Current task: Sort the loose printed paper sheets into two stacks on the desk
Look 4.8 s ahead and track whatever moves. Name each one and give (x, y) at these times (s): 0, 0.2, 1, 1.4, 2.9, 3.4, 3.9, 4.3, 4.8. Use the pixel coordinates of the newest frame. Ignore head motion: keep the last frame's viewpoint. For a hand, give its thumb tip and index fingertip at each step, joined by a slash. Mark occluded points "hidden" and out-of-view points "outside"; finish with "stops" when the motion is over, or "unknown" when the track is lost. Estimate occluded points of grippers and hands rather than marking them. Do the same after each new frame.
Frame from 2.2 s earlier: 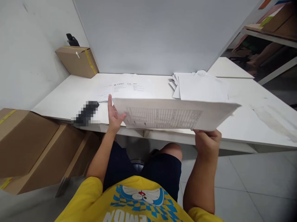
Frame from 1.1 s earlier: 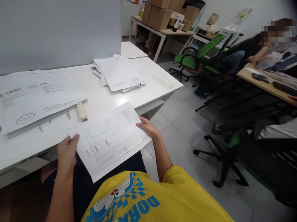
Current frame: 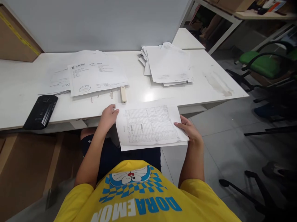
sheets printed with a table: (149, 125) (150, 126) (155, 125) (155, 123) (179, 64) (175, 65) (171, 67) (170, 68) (168, 72)
left hand: (118, 110)/(118, 107) (118, 112)/(117, 103) (121, 112)/(118, 102) (116, 111)/(125, 99) unknown
right hand: (174, 122)/(171, 116) (174, 123)/(171, 116) (177, 120)/(175, 113) (177, 119)/(175, 112) (172, 82)/(177, 76) unknown

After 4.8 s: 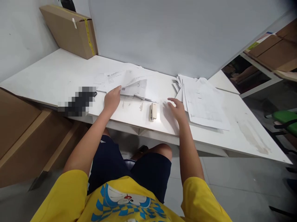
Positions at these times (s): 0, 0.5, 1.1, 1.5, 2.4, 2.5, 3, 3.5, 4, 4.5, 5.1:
bank letterhead sheets with oval stamp: (135, 84) (128, 80) (143, 85) (145, 84) (143, 86) (143, 86) (149, 75) (153, 88) (167, 140) (173, 148) (172, 142)
left hand: (119, 90)/(121, 87) (127, 97)/(126, 89) (131, 99)/(134, 95) (132, 101)/(138, 98) (122, 98)/(125, 89) (121, 98)/(124, 89) (129, 100)/(125, 80) (119, 89)/(126, 88) (141, 124)/(136, 109) (145, 133)/(139, 117) (150, 116)/(159, 111)
right hand: (170, 103)/(169, 99) (144, 94)/(142, 91) (147, 88)/(142, 92) (146, 87)/(145, 86) (159, 91)/(160, 87) (157, 92)/(159, 88) (168, 87)/(170, 80) (174, 106)/(174, 100) (193, 158)/(190, 148) (203, 165)/(200, 152) (213, 160)/(207, 147)

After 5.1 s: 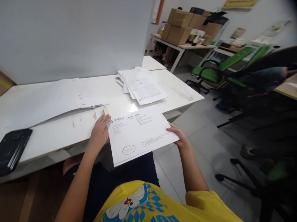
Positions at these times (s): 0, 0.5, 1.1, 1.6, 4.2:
bank letterhead sheets with oval stamp: (139, 134) (138, 133) (136, 134) (134, 126) (144, 93)
black smartphone: (13, 150) (13, 150) hidden hidden (47, 149)
left hand: (106, 126)/(113, 116) (104, 127)/(113, 118) (106, 127)/(114, 116) (109, 126)/(113, 115) (64, 153)/(49, 156)
right hand: (167, 130)/(161, 122) (165, 129)/(159, 120) (164, 128)/(159, 120) (169, 125)/(169, 112) (150, 111)/(155, 104)

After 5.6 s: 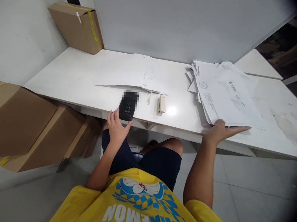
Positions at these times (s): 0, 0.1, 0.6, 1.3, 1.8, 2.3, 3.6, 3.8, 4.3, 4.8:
bank letterhead sheets with oval stamp: (227, 97) (228, 97) (227, 100) (225, 98) (239, 106) stops
invoice sheets with round stamp and QR code: hidden hidden (126, 71) (129, 67) (144, 119) (156, 129) (181, 148) (193, 148) (195, 141) (192, 139)
sheets with text columns, QR code and stamp: hidden hidden hidden hidden hidden hidden (116, 73) (118, 80) stops
left hand: (131, 120)/(119, 109) (131, 120)/(119, 109) (125, 87)/(124, 77) (114, 71)/(115, 74) (118, 106)/(124, 100) (131, 130)/(132, 127) (116, 76)/(97, 73) (131, 95)/(120, 80) (154, 113)/(160, 106) (158, 120)/(166, 106)
right hand: (216, 121)/(248, 126) (219, 123)/(252, 132) (218, 124)/(253, 126) (218, 122)/(247, 122) (176, 130)/(165, 127) (185, 142)/(186, 140) (209, 156)/(209, 152) (219, 153)/(220, 148) (223, 142)/(224, 136) (220, 139)/(222, 132)

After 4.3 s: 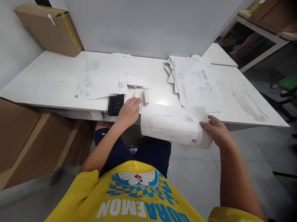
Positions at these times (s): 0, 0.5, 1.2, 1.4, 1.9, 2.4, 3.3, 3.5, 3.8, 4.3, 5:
invoice sheets with round stamp and QR code: (175, 125) (173, 124) (176, 123) (197, 125) (224, 97) (195, 73) stops
sheets with text columns, QR code and stamp: (101, 80) (101, 80) (101, 80) (101, 80) (101, 80) (101, 80) (101, 80) (101, 80) (100, 76) (104, 73) (105, 74)
left hand: (139, 106)/(143, 100) (144, 113)/(149, 99) (149, 112)/(150, 101) (149, 112)/(149, 98) (115, 146)/(122, 140) (97, 108)/(99, 102) (97, 95)/(98, 85) (95, 92)/(95, 83) (92, 90)/(94, 84) (90, 87)/(94, 86) (90, 87)/(93, 86)
right hand: (198, 123)/(199, 118) (196, 120)/(197, 115) (199, 122)/(200, 116) (226, 125)/(231, 115) (237, 116)/(254, 114) (210, 99)/(237, 102) (195, 76)/(207, 69) (154, 67)/(152, 63) (132, 74)/(129, 71) (126, 85)/(124, 82) (127, 83)/(125, 83)

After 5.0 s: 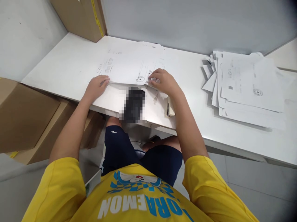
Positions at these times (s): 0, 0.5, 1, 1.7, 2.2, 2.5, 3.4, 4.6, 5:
sheets with text columns, QR code and stamp: (125, 68) (128, 69) (144, 75) (147, 135) (193, 126) (213, 123) (180, 158) (193, 150) (196, 146)
left hand: (107, 81)/(111, 80) (106, 83)/(111, 80) (136, 94)/(143, 83) (123, 141)/(133, 140) (142, 125)/(126, 102) (156, 118)/(155, 112) (148, 146)/(148, 140) (157, 144)/(157, 128) (158, 140)/(159, 127)
right hand: (150, 81)/(147, 81) (154, 74)/(152, 79) (180, 92)/(174, 93) (176, 147)/(173, 142) (242, 139)/(244, 131) (256, 137)/(264, 130) (221, 178)/(217, 167) (234, 160)/(231, 151) (233, 156)/(230, 148)

